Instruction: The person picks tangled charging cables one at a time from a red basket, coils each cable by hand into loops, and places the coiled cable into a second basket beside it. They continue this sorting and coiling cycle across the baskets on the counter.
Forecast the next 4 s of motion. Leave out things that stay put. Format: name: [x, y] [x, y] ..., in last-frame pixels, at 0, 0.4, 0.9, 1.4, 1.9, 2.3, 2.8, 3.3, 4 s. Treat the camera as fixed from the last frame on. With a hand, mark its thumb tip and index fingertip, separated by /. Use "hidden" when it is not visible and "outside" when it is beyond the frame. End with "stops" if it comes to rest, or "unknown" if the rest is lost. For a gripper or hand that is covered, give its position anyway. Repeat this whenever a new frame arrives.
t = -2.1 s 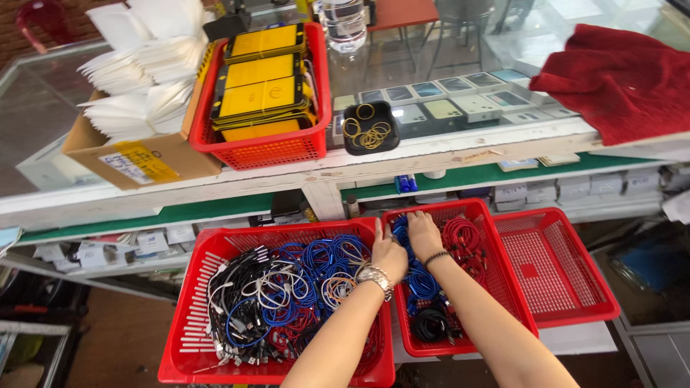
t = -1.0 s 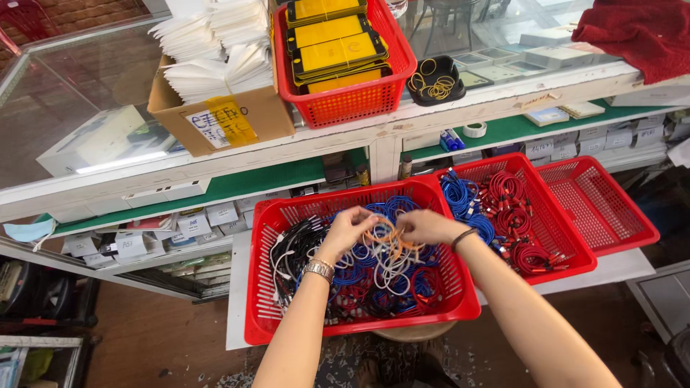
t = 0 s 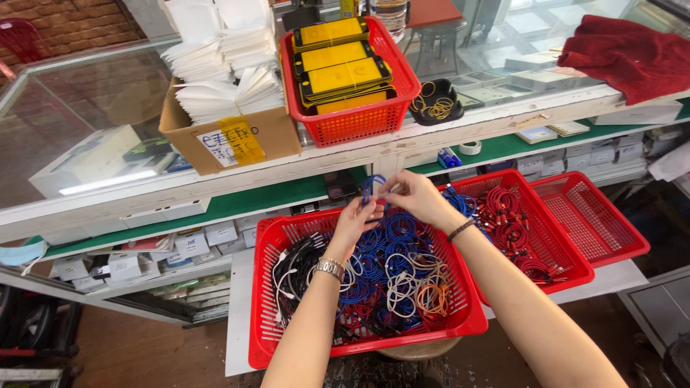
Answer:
blue charging cable: [373, 191] [346, 179] [340, 196] [332, 198] [341, 188] [360, 195] [310, 203] [354, 198] [324, 210]
left hand: [372, 203]/[375, 197] [338, 176]/[340, 171] [348, 248]/[329, 206] [264, 178]/[280, 185] [371, 184]/[372, 202] [354, 204]/[360, 216] [328, 196]/[335, 200] [329, 210]/[336, 214] [297, 220]/[309, 227]
right hand: [387, 198]/[384, 189] [353, 257]/[349, 253] [385, 167]/[387, 181] [396, 220]/[404, 235] [372, 204]/[371, 212] [382, 167]/[372, 174] [427, 236]/[424, 221] [422, 171]/[422, 177] [390, 159]/[391, 160]

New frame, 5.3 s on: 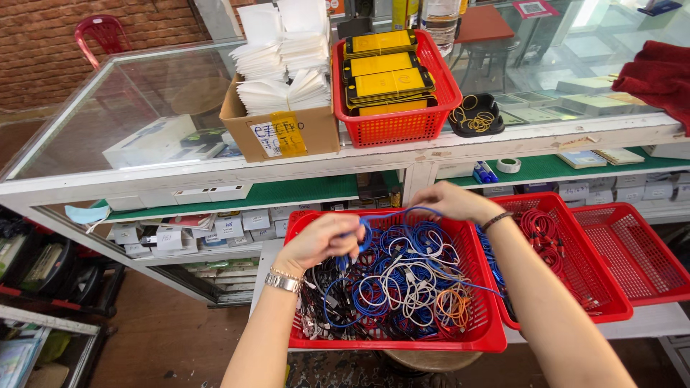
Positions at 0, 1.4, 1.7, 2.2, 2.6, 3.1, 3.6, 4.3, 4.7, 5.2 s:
blue charging cable: [364, 228] [371, 225] [348, 194] [333, 198] [366, 227] [452, 210] [492, 204] [504, 250] [494, 260] [502, 270]
left hand: [352, 220]/[353, 241] [353, 222]/[350, 235] [328, 172]/[345, 170] [352, 208]/[343, 202] [351, 210]/[355, 235] [421, 209]/[417, 230] [465, 211]/[459, 218] [467, 237]/[468, 258] [458, 268]/[460, 263] [472, 275]/[472, 265]
right hand: [413, 212]/[408, 209] [414, 220]/[408, 225] [392, 234]/[381, 234] [453, 237]/[446, 228] [478, 215]/[472, 214] [481, 213]/[470, 216] [452, 252]/[453, 246] [483, 260]/[474, 251] [470, 276]/[470, 261] [481, 286]/[491, 268]

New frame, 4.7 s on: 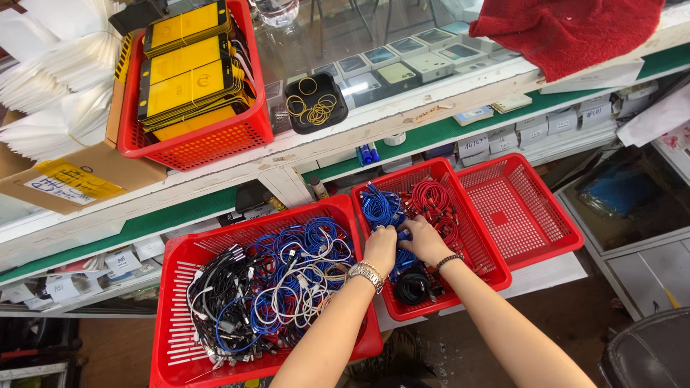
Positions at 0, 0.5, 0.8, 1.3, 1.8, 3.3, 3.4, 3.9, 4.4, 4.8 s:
blue charging cable: [401, 239] [411, 247] [403, 259] stops
blue charging cable: hidden hidden hidden [270, 317] [270, 317] [270, 317] [279, 313] [221, 274] [222, 252] [273, 245]
left hand: [389, 240]/[391, 234] [402, 244]/[401, 235] [343, 217]/[339, 227] [315, 273]/[316, 273] [286, 243]/[291, 244] [291, 283]/[294, 280] [308, 291]/[296, 292] [262, 242]/[271, 246] [265, 230]/[279, 216] [274, 204]/[277, 191]
right hand: [401, 245]/[401, 230] [414, 252]/[424, 231] [411, 227]/[418, 209] [321, 253]/[316, 253] [320, 161]/[322, 153] [361, 278]/[360, 267] [362, 282]/[363, 272] [318, 243]/[316, 238] [304, 215]/[305, 211] [331, 190]/[332, 184]

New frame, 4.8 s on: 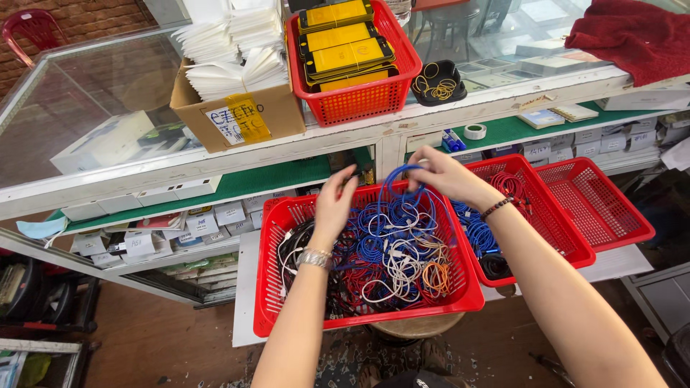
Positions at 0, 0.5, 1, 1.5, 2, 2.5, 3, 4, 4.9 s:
blue charging cable: [408, 189] [382, 178] [411, 163] [404, 183] [347, 173] [344, 180] [373, 198] [364, 231] [374, 225]
left hand: [355, 182]/[355, 172] [369, 162]/[380, 167] [380, 210]/[386, 218] [388, 144]/[396, 149] [252, 180]/[266, 185] [312, 155]/[318, 160] [380, 188]/[377, 200] [363, 192]/[372, 211] [383, 198]/[391, 219]
right hand: [414, 172]/[413, 168] [414, 165]/[415, 164] [476, 96]/[472, 106] [422, 141]/[419, 154] [479, 146]/[478, 161] [436, 194]/[440, 209] [423, 210]/[426, 161] [399, 184]/[394, 182] [408, 184]/[403, 186]

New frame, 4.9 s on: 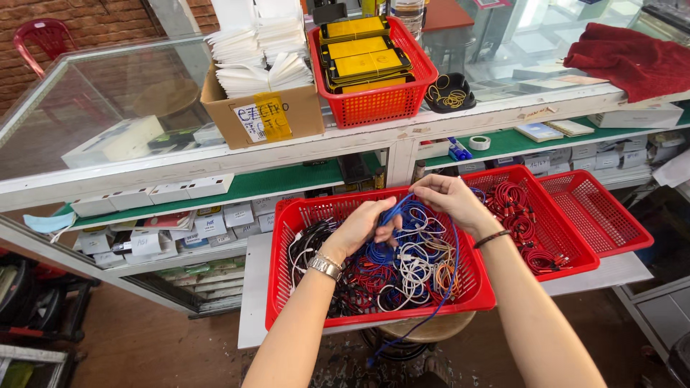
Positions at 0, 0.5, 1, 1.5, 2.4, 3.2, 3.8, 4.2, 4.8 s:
blue charging cable: [388, 224] [404, 213] [410, 220] [443, 214] [461, 241] [486, 247] stops
bunch of white and orange cables: [418, 269] [418, 269] [418, 269] [418, 269] [418, 269] [417, 271] [410, 265] [412, 213] [404, 227]
left hand: [393, 202]/[399, 224] [397, 198]/[401, 229] [395, 207]/[404, 229] [414, 196]/[418, 231] [459, 269]/[447, 264] [383, 253]/[378, 262] [403, 286]/[394, 270] [346, 225]/[344, 227] [425, 290]/[411, 285]
right hand: [417, 189]/[411, 192] [424, 189]/[414, 193] [419, 185]/[408, 191] [438, 204]/[432, 198] [455, 243]/[453, 228] [422, 297]/[405, 275] [418, 298]/[394, 257] [407, 218]/[408, 186] [410, 225]/[402, 212]

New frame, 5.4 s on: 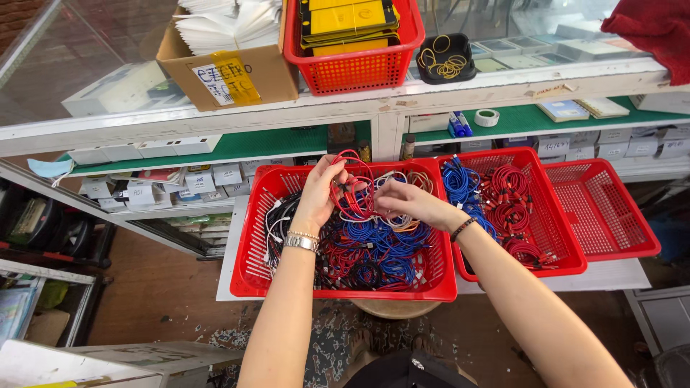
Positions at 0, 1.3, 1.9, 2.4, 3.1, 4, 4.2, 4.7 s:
red charging cable: [351, 190] [373, 179] [347, 190] [350, 164] [395, 153] [369, 171] [302, 145] [343, 197]
left hand: [342, 161]/[345, 163] [325, 156]/[336, 166] [345, 182]/[352, 190] [326, 172]/[340, 174] [332, 192]/[326, 197] [348, 147]/[365, 161] [275, 103]/[289, 98] [333, 168]/[349, 193]
right hand: [379, 213]/[374, 207] [415, 158]/[408, 164] [422, 159]/[422, 137] [395, 141]/[389, 146] [449, 123]/[443, 135] [386, 180]/[385, 190] [387, 208]/[384, 222] [420, 168]/[417, 166]

